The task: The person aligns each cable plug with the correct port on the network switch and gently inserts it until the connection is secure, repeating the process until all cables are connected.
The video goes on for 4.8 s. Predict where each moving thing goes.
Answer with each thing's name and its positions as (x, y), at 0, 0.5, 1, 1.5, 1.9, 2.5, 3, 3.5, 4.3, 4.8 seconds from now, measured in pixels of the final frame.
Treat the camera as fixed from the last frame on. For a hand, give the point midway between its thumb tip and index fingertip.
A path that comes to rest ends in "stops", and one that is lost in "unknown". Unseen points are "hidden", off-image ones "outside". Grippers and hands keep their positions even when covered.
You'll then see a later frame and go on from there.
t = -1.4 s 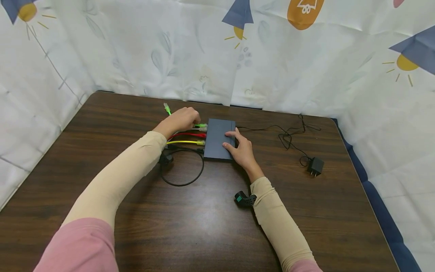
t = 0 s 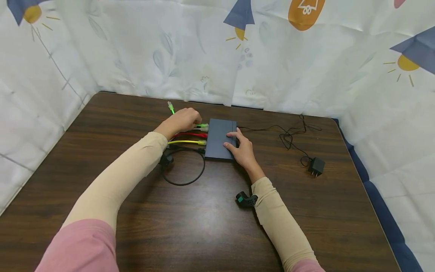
left hand: (186, 121) (194, 126) (198, 125) (198, 125) (197, 124) (192, 131) (192, 130) (189, 131) (190, 130) (189, 136)

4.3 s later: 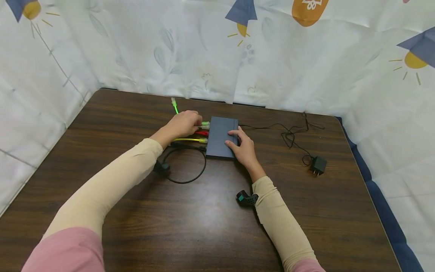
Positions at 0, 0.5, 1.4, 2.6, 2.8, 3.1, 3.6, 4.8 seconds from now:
left hand: (191, 128) (190, 134) (190, 138) (189, 143) (189, 143) (191, 144) (191, 149) (191, 149)

